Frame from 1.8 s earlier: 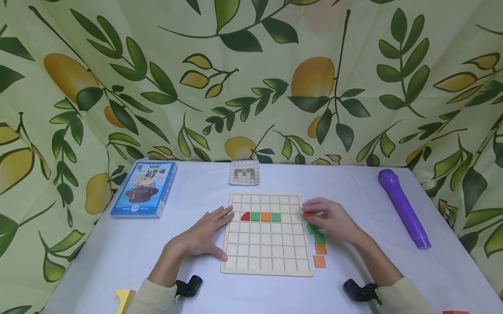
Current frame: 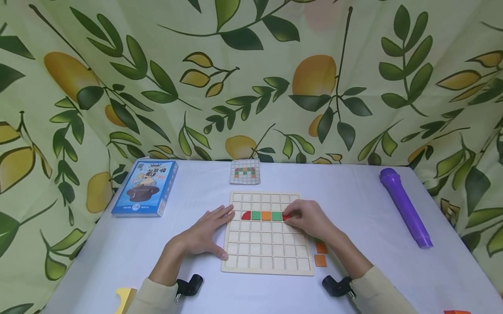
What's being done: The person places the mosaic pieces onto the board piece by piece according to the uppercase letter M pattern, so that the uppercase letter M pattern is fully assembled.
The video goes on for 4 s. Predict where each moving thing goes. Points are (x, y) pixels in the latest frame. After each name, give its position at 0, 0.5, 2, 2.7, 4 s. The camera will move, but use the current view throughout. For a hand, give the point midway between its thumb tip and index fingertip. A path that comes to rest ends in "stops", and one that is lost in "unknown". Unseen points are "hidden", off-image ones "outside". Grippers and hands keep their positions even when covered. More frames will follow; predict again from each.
right hand: (287, 221) (288, 222) (308, 218) (324, 226) (321, 218)

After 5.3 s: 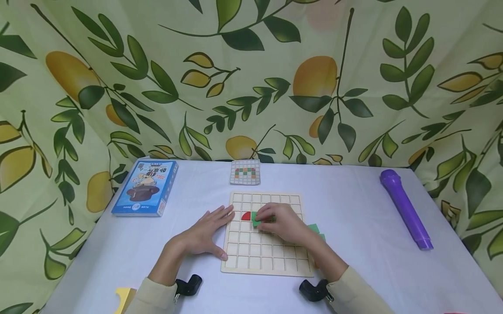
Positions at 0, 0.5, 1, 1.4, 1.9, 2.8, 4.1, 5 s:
green square tile: (256, 222) (246, 225) stops
orange square tile: (322, 249) (322, 249) (322, 249) (322, 249) (322, 249) (321, 246) (306, 230) (249, 235)
right hand: (257, 227) (247, 229) (245, 231) (249, 228) (287, 230) (321, 248) (307, 235) (250, 239)

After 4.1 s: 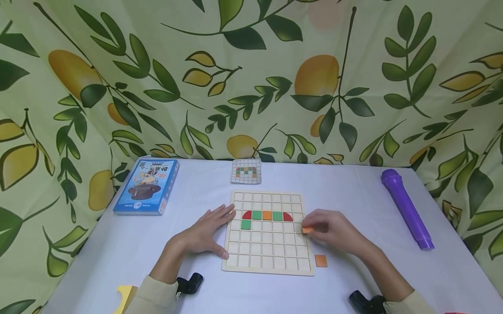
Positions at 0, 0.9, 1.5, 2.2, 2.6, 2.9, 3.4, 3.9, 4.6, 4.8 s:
orange square tile: (307, 229) (250, 234) (245, 236) stops
right hand: (308, 234) (251, 238) (244, 242) (245, 242) (246, 241) (264, 228) (308, 219) (318, 224) (315, 226) (315, 227)

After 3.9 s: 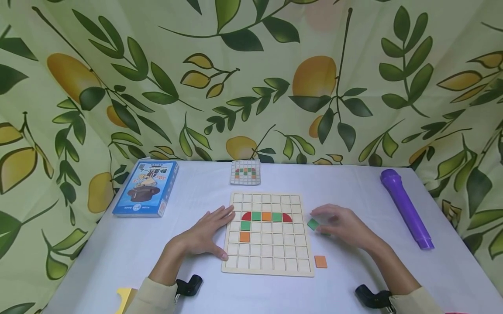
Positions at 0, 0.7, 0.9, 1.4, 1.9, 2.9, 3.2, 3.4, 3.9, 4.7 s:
green square tile: (313, 224) (313, 224) (313, 224) (313, 224) (313, 219) (273, 225) (268, 227) stops
right hand: (317, 225) (314, 226) (314, 228) (315, 226) (313, 222) (275, 230) (269, 231) stops

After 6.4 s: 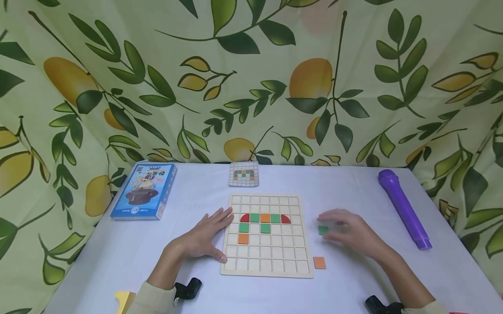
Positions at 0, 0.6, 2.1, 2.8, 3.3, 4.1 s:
green square tile: (323, 230) (323, 230) (307, 226) (291, 229) (286, 229) (286, 229)
right hand: (323, 230) (326, 234) (310, 231) (292, 233) (289, 235) (289, 235)

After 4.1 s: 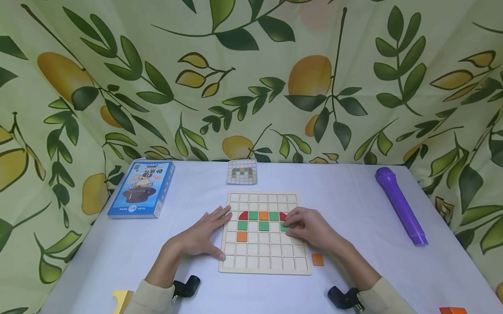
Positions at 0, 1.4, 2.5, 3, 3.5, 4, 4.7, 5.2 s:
orange square tile: (317, 259) (317, 259) (317, 256) (312, 241) (296, 237) (288, 239) stops
right hand: (287, 232) (317, 261) (317, 261) (313, 245) (297, 242) (290, 245) stops

